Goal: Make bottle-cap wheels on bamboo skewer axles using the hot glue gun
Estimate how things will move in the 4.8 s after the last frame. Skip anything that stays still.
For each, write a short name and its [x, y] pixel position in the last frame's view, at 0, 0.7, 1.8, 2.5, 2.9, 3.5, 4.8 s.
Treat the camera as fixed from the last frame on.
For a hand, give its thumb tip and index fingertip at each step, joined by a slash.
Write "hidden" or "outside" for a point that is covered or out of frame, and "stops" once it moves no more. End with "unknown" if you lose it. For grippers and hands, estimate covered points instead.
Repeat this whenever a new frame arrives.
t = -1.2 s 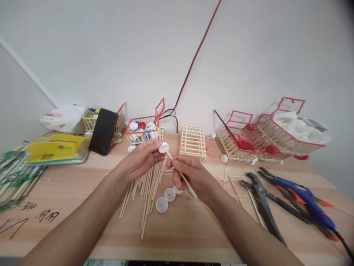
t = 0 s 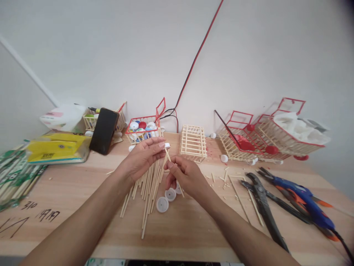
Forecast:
bamboo skewer with white bottle-cap wheel: [173, 167] [174, 164] [189, 157] [188, 153] [183, 152] [183, 149] [231, 144]
white bottle cap with center hole: [179, 189] [179, 189] [179, 189] [179, 189] [179, 189] [179, 189] [186, 173]
left hand: [166, 145]/[166, 141] [166, 143]/[166, 138] [167, 144]/[171, 145] [185, 171]/[189, 169] [183, 171]/[184, 172] [178, 164]/[182, 164] [183, 178]/[188, 173]
right hand: [168, 163]/[166, 169] [170, 164]/[169, 168] [187, 147]/[182, 152] [188, 145]/[183, 153] [181, 151]/[179, 158] [178, 155]/[177, 162] [220, 150]/[220, 158]

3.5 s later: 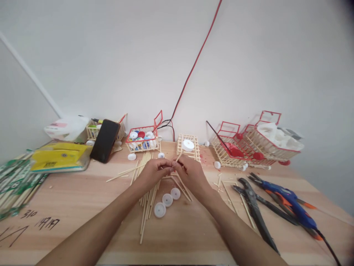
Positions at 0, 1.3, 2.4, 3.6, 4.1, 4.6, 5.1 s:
bamboo skewer with white bottle-cap wheel: [179, 156] [221, 151] [206, 156] [215, 175] [213, 176] [213, 178] [216, 176]
white bottle cap with center hole: [175, 194] [182, 178] [189, 177] [187, 173] [187, 178] [187, 180] [188, 176]
left hand: [175, 169]/[178, 170] [180, 183]/[184, 178] [191, 184]/[190, 176] [186, 170]/[189, 177] [188, 179]/[187, 180] [190, 182]/[187, 182] [190, 179]/[190, 180]
right hand: [174, 162]/[174, 168] [212, 156]/[213, 164] [201, 162]/[207, 173] [190, 171]/[191, 178] [191, 173]/[191, 183] [188, 175]/[190, 183] [189, 172]/[192, 180]

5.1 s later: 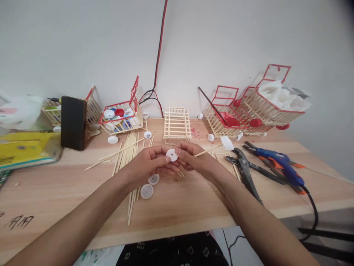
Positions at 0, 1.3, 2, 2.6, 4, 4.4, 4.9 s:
bamboo skewer with white bottle-cap wheel: [205, 151] [205, 154] [206, 153] [204, 155] [201, 157] [201, 158] [209, 149]
left hand: [175, 159]/[176, 158] [175, 159]/[175, 162] [174, 158]/[176, 160] [174, 158]/[175, 162] [173, 155]/[177, 158] [173, 158]/[176, 149] [176, 164]/[179, 152]
right hand: [173, 151]/[178, 159] [174, 152]/[177, 159] [175, 151]/[179, 159] [173, 153]/[177, 159] [172, 153]/[176, 158] [170, 158]/[174, 158] [190, 137]/[185, 152]

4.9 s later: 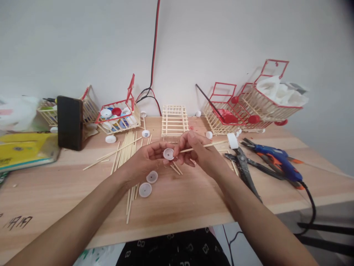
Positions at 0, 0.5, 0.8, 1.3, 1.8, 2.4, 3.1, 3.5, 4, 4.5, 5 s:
bamboo skewer with white bottle-cap wheel: [206, 146] [200, 150] [198, 150] [199, 150] [198, 153] [197, 153] [194, 156] [195, 156] [196, 156] [194, 157] [192, 158]
left hand: [174, 162]/[177, 150] [176, 164]/[178, 152] [175, 164]/[176, 150] [175, 163]/[174, 150] [174, 162]/[175, 150] [173, 161]/[174, 150] [172, 164]/[174, 154] [174, 164]/[175, 151] [174, 163]/[173, 153] [172, 162]/[173, 155] [170, 161]/[170, 159]
right hand: [186, 134]/[182, 150] [175, 141]/[179, 148] [176, 143]/[183, 155] [177, 141]/[185, 160] [175, 144]/[184, 162] [176, 144]/[184, 161] [171, 147]/[181, 162] [172, 148]/[182, 161] [173, 147]/[181, 161] [172, 148]/[179, 161] [171, 149]/[177, 162]

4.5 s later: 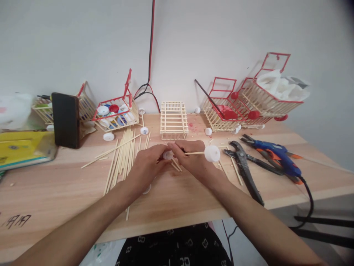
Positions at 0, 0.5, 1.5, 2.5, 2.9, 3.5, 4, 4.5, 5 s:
bamboo skewer with white bottle-cap wheel: [193, 153] [191, 155] [189, 158] [194, 144] [195, 145] [194, 147] [192, 149] [189, 156] [187, 154]
white bottle cap with center hole: [168, 155] [167, 155] [165, 152] [169, 147] [167, 149] [167, 152] [166, 154] stops
left hand: [170, 158]/[172, 152] [168, 158]/[168, 156] [169, 156]/[169, 151] [172, 156]/[172, 142] [169, 156]/[170, 146] [170, 158]/[171, 147] [168, 159]/[171, 153] stops
right hand: [171, 144]/[178, 158] [169, 145]/[176, 159] [170, 143]/[174, 157] [176, 132]/[177, 150] [176, 134]/[179, 153] [174, 137]/[181, 155] [171, 140]/[177, 159] [168, 146]/[170, 162] [168, 141]/[172, 160]

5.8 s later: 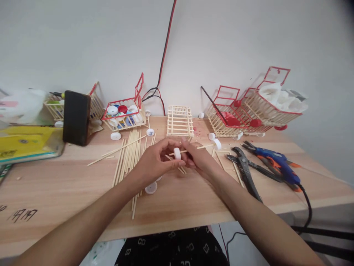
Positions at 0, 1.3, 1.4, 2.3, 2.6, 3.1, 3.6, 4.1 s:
bamboo skewer with white bottle-cap wheel: [195, 149] [195, 151] [195, 151] [196, 150] [194, 152] [187, 154] [181, 156] [181, 157]
white bottle cap with center hole: [177, 154] [174, 157] [174, 157] hidden hidden [157, 154] [161, 152] [161, 151]
left hand: [185, 162]/[183, 149] [187, 163]/[176, 156] [187, 164]/[177, 157] [176, 160]/[175, 164] [171, 153]/[174, 152] [185, 155]/[182, 135] [187, 153]/[188, 138] [184, 152]/[187, 143]
right hand: [183, 137]/[187, 161] [183, 139]/[179, 166] [183, 139]/[180, 166] [178, 141]/[180, 161] [180, 142]/[178, 162] [173, 147]/[172, 156] [170, 153]/[171, 157] [169, 152]/[173, 157]

